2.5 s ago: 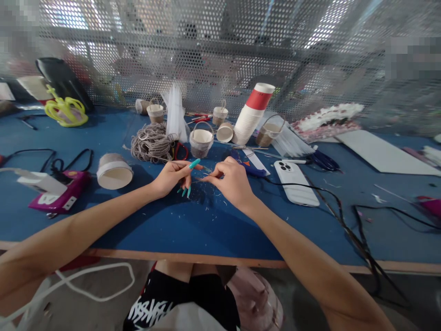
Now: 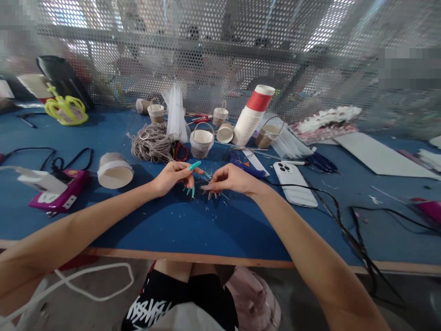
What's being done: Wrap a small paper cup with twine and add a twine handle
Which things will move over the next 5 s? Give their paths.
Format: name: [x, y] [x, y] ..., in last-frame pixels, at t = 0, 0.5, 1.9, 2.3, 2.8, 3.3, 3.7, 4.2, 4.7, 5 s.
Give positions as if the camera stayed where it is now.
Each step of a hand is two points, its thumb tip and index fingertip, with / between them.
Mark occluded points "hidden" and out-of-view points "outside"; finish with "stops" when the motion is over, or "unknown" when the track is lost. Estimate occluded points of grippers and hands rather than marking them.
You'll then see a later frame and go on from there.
right hand: [204, 189]/[210, 190] [209, 177]/[216, 183] [204, 179]/[207, 182] [203, 178]/[208, 180] [200, 184]/[204, 187] [202, 184]/[206, 188] [205, 178]/[211, 184] [199, 181]/[204, 185] [201, 183]/[204, 186] [205, 177]/[209, 181]

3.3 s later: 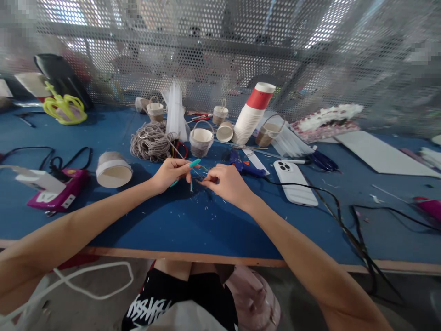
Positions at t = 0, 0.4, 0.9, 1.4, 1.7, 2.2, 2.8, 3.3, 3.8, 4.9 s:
thin wire wrapped with twine: [194, 174] [196, 172] [193, 172] [194, 173] [197, 171] [194, 172] [195, 171] [194, 171] [194, 171] [191, 163]
left hand: [198, 164]/[200, 170] [197, 164]/[199, 169] [196, 163]/[196, 171] [198, 163]/[198, 171] [198, 164]/[200, 170] [195, 161]/[197, 168] [196, 163]/[199, 168] [195, 163]/[198, 169] [196, 162]/[200, 167] [191, 155]/[196, 162]
right hand: [202, 183]/[206, 187] [204, 177]/[211, 183] [198, 180]/[203, 184] [201, 182]/[204, 185] [204, 176]/[208, 180] [196, 181]/[199, 184] [202, 176]/[207, 180] [195, 179]/[203, 185] [202, 178]/[204, 180] [277, 128]/[241, 146]

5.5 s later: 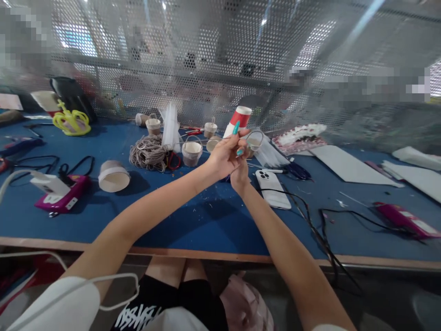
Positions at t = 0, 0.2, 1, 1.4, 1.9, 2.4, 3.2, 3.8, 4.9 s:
thin wire wrapped with twine: [234, 145] [231, 140] [193, 168] [190, 179] [188, 178] [189, 177] [188, 177] [187, 175] [184, 172]
left hand: [237, 134]/[248, 129] [229, 124]/[241, 114] [198, 158]/[199, 167] [192, 172]/[194, 179] [193, 171]/[188, 180] [190, 169]/[190, 177] [192, 170]/[192, 177] [191, 168]/[191, 175] [179, 160]/[189, 160]
right hand: [233, 148]/[217, 153] [237, 147]/[215, 155] [206, 162]/[203, 180] [196, 187]/[196, 190] [190, 191]/[195, 190] [197, 183]/[200, 187] [191, 184]/[194, 189] [194, 179]/[195, 173] [192, 176]/[195, 176]

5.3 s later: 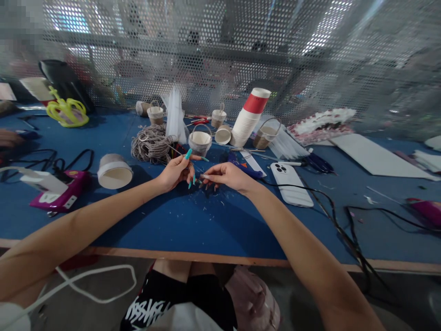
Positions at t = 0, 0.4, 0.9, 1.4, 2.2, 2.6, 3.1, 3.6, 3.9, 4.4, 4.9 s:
right hand: [202, 179]/[201, 179] [203, 178]/[203, 174] [205, 173]/[211, 165] [202, 183]/[207, 183] [201, 178]/[208, 168] [201, 177]/[206, 184] [207, 174]/[209, 179] [202, 173]/[206, 179] [202, 173]/[206, 179] [206, 173]/[208, 178] [223, 160]/[227, 158]

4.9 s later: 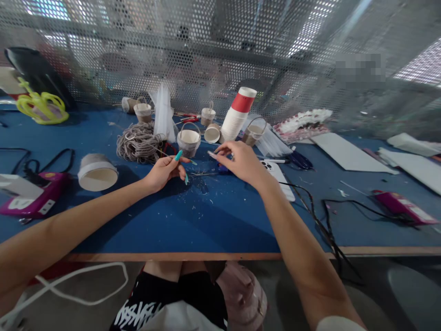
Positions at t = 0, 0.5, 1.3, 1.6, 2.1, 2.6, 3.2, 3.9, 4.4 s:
thin wire wrapped with twine: [185, 167] [183, 166] [177, 165] [179, 165] [178, 165] [179, 165] [179, 162] [194, 152] [195, 153]
blue hot glue gun: [224, 166] [227, 165] [251, 141] [275, 133] [240, 150] [240, 148] [241, 154] [240, 161] hidden
left hand: [182, 156]/[188, 162] [181, 155]/[191, 159] [178, 151]/[188, 156] [177, 153]/[187, 158] [177, 154]/[188, 154] [177, 153]/[187, 160] [176, 150]/[186, 157] [199, 144]/[205, 152] [196, 146]/[202, 153]
right hand: [211, 158]/[215, 156] [229, 174]/[229, 162] [245, 143]/[245, 146] [268, 133]/[267, 143] [232, 154]/[241, 159] [233, 153]/[233, 157] [241, 150]/[236, 157] [236, 156]/[235, 161] unknown

